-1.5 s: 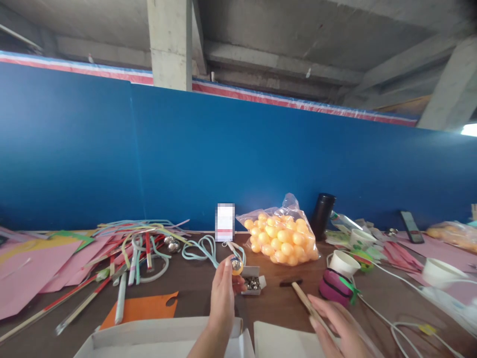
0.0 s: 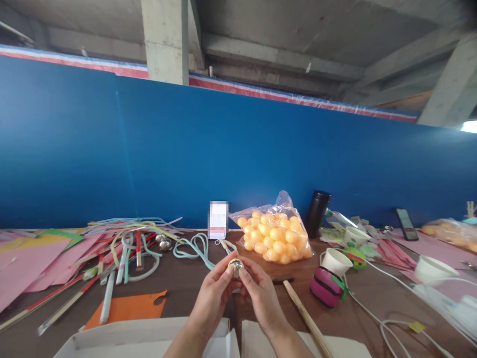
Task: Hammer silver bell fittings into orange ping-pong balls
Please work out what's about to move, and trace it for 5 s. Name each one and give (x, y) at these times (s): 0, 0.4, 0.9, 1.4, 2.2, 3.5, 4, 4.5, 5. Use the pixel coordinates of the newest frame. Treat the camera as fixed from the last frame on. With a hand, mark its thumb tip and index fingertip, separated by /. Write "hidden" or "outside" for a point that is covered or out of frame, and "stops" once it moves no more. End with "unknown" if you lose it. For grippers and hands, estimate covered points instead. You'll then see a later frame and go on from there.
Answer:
right hand: (241, 267)/(235, 259) (245, 266)/(236, 260) (245, 266)/(237, 260) (243, 266)/(235, 262) (249, 263)/(246, 260) (247, 281)/(245, 284) stops

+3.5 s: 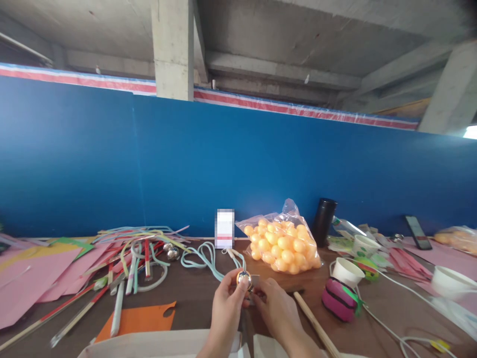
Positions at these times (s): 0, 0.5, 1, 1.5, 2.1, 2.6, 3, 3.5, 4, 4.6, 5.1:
right hand: (257, 292)/(254, 296) (258, 291)/(252, 292) (257, 294)/(253, 294) (256, 291)/(253, 294) (253, 277)/(255, 283) (260, 272)/(259, 277) (263, 272)/(262, 277) (261, 274)/(259, 276) (257, 278)/(255, 278) (254, 280)/(255, 285) (255, 280)/(256, 285)

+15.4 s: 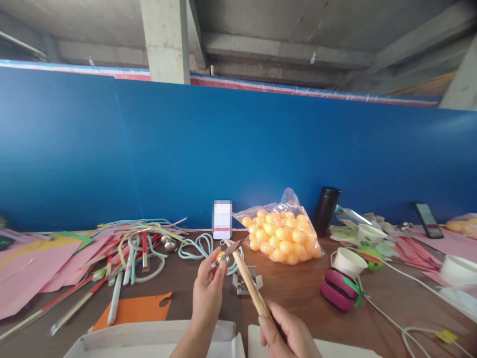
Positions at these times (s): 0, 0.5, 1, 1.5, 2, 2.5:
left hand: (225, 260)/(219, 249) (227, 261)/(222, 250) (227, 262)/(221, 251) (220, 258)/(217, 250) (219, 258)/(217, 249) (216, 257)/(218, 254)
right hand: (262, 312)/(258, 326) (262, 313)/(254, 315) (262, 314)/(253, 313) (262, 313)/(254, 310) (261, 314)/(255, 321) (263, 314)/(253, 307)

